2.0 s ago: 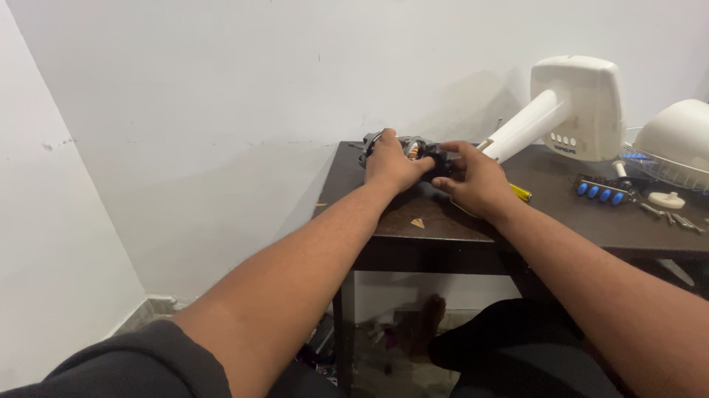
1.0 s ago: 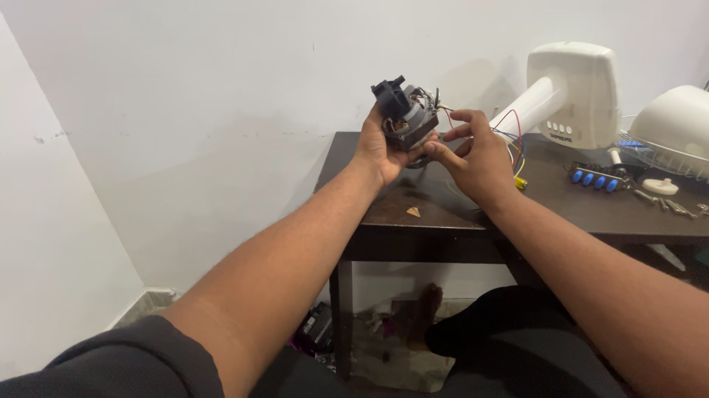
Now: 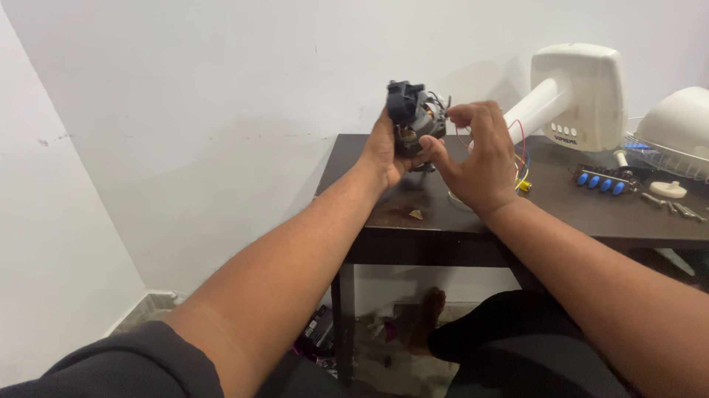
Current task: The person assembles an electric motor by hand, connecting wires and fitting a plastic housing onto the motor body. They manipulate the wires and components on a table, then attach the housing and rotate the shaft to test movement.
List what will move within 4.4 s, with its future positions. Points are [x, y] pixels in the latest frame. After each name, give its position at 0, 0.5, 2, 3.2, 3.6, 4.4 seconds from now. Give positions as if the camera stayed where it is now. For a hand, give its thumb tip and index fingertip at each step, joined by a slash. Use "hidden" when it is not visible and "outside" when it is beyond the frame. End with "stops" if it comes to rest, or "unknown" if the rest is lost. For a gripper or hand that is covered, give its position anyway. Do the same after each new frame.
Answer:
grey electric fan motor with wires: [419, 124] [420, 132] [415, 127] [411, 127] [409, 126] [404, 128]
black plastic gearbox housing: [403, 102] [439, 116] [428, 113] [427, 116] [427, 117] [438, 151]
left hand: [399, 91]/[424, 113] [430, 111]/[432, 123] [417, 106]/[423, 112] [418, 107]/[409, 115] [418, 110]/[408, 117] [429, 161]/[404, 102]
right hand: [420, 138]/[455, 112] [432, 132]/[452, 101] [420, 133]/[441, 102] [417, 136]/[439, 117] [418, 141]/[437, 116] [425, 168]/[442, 122]

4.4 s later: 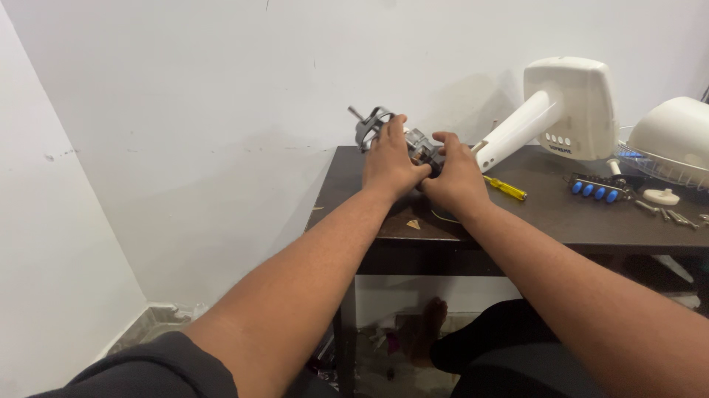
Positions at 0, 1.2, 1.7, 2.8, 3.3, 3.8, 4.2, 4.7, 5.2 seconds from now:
grey electric fan motor with wires: [401, 142] [436, 140] [446, 140] [466, 142] [475, 148] [469, 148] [460, 146] stops
black plastic gearbox housing: [434, 164] [445, 181] [451, 187] [461, 189] [459, 196] stops
left hand: [426, 173]/[401, 117] [438, 175]/[446, 119] [448, 179]/[457, 126] [459, 163]/[476, 136] [462, 166]/[479, 138] [463, 182]/[446, 102] [459, 180]/[438, 105] [462, 181]/[444, 108] [459, 178]/[452, 111]
right hand: [422, 180]/[438, 136] [467, 139]/[462, 125] [467, 117]/[470, 107] [498, 117]/[481, 118] [510, 123]/[489, 131] [508, 117]/[487, 119] [479, 121]/[467, 120] [463, 128]/[477, 115] [452, 131]/[475, 108]

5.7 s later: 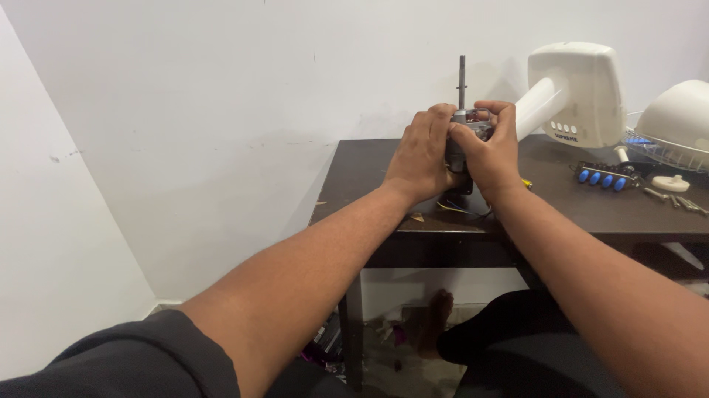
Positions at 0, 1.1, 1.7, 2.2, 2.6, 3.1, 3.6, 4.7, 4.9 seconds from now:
left hand: [462, 171]/[454, 109] [464, 166]/[456, 108] [465, 172]/[460, 107] [465, 175]/[455, 110] [462, 178]/[465, 113] [462, 174]/[462, 109] [462, 173]/[456, 109] [465, 172]/[461, 114] [464, 174]/[466, 116]
right hand: [452, 129]/[481, 104] [451, 138]/[466, 116] [462, 122]/[457, 117] [482, 119]/[464, 108] [489, 112]/[474, 118] [485, 121]/[466, 119] [484, 119]/[465, 117] stops

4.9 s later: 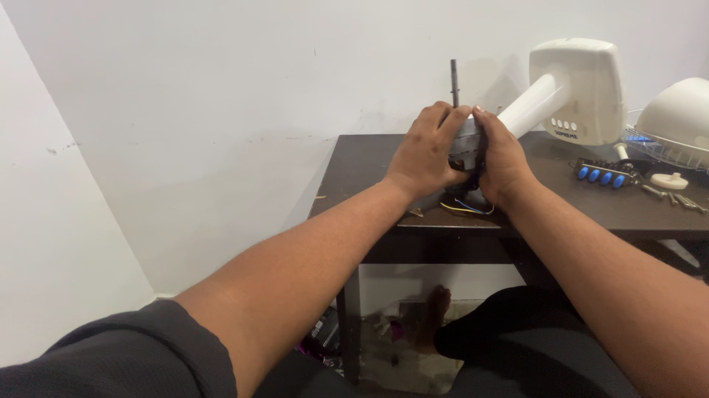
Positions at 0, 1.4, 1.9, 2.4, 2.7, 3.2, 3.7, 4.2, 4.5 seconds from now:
grey electric fan motor with wires: [464, 143] [408, 121] [408, 128] [419, 123] [434, 121] [440, 134] [436, 147] [422, 152] [412, 148]
black plastic gearbox housing: [468, 181] [437, 140] [436, 144] [453, 137] [462, 139] [472, 140] [468, 149] [450, 154] [442, 152]
left hand: [464, 170]/[467, 112] [435, 130]/[388, 117] [427, 124]/[392, 123] [396, 112]/[389, 109] [401, 128]/[398, 108] [410, 132]/[404, 117] [404, 141]/[399, 128] [404, 128]/[392, 152] [402, 127]/[407, 142]
right hand: [481, 111]/[466, 117] [420, 162]/[444, 127] [420, 165]/[440, 140] [440, 141]/[455, 134] [469, 125]/[460, 136] [475, 125]/[468, 139] [472, 131]/[468, 145] [440, 148]/[449, 148] [426, 175]/[445, 142]

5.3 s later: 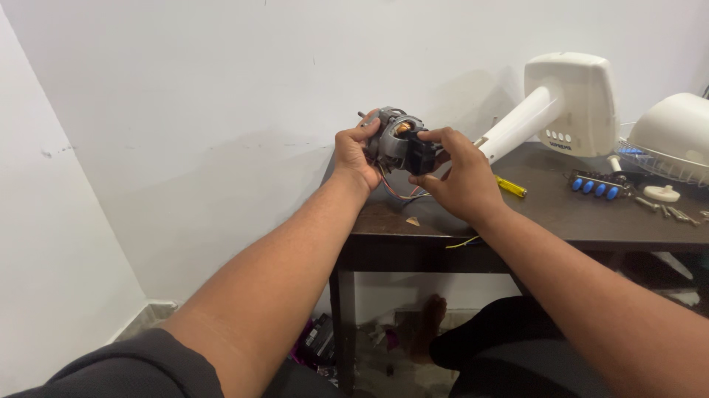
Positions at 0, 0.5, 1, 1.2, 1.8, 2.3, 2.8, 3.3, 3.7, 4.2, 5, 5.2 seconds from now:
grey electric fan motor with wires: [394, 137] [392, 136] [389, 130] [390, 132] [401, 137] [431, 141] [431, 139] [428, 137] [429, 138] [404, 139] [393, 140] [395, 142]
black plastic gearbox housing: [420, 154] [416, 156] [398, 164] [403, 166] [434, 152] [466, 143] [468, 144] [466, 142] [464, 143] [431, 156] [426, 160] [426, 161]
left hand: [375, 120]/[381, 107] [368, 121]/[381, 113] [358, 122]/[388, 111] [359, 125]/[390, 112] [373, 110]/[400, 119] [404, 128]/[421, 126] [418, 149]/[423, 119] [416, 162]/[423, 118] [410, 158]/[421, 119] [390, 102]/[405, 112] [379, 100]/[390, 119] [378, 101]/[389, 119]
right hand: [412, 181]/[423, 138] [410, 186]/[417, 139] [392, 193]/[404, 148] [393, 193]/[425, 160] [416, 151]/[431, 177] [479, 121]/[460, 161] [481, 121]/[462, 162] [480, 122]/[460, 163] [477, 123]/[458, 165] [418, 161]/[425, 182] [409, 169]/[424, 187] [408, 169]/[424, 187]

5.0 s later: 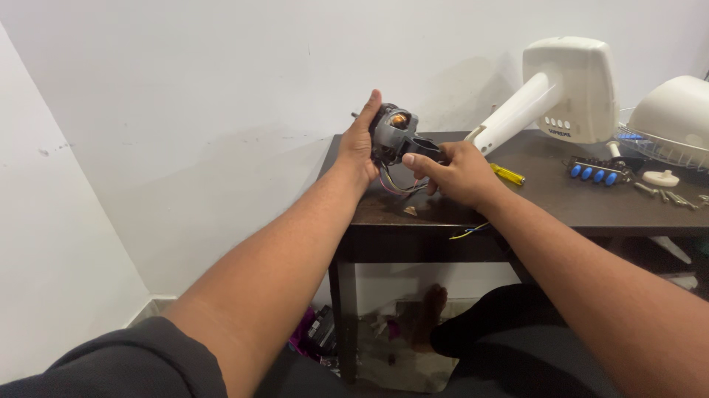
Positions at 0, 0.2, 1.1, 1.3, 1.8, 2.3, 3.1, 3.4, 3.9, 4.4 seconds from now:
grey electric fan motor with wires: [391, 132] [393, 134] [395, 133] [401, 138] [421, 146] [420, 137] [423, 143] stops
black plastic gearbox housing: [424, 151] [425, 152] [414, 142] [422, 133] [445, 120] [432, 109] [444, 116] [444, 122] [474, 117] [451, 125]
left hand: [376, 92]/[388, 111] [375, 92]/[387, 111] [371, 93]/[394, 114] [379, 94]/[413, 118] [423, 114]/[435, 137] [408, 100]/[433, 124] [417, 102]/[436, 137] [417, 100]/[434, 141] [421, 104]/[436, 139] [427, 113]/[430, 144]
right hand: [407, 160]/[423, 179] [407, 160]/[423, 179] [409, 151]/[420, 175] [413, 141]/[445, 142] [448, 118]/[447, 128] [462, 116]/[451, 97] [442, 127]/[455, 91] [460, 111]/[461, 104] [507, 103]/[505, 101] [473, 108]/[475, 118]

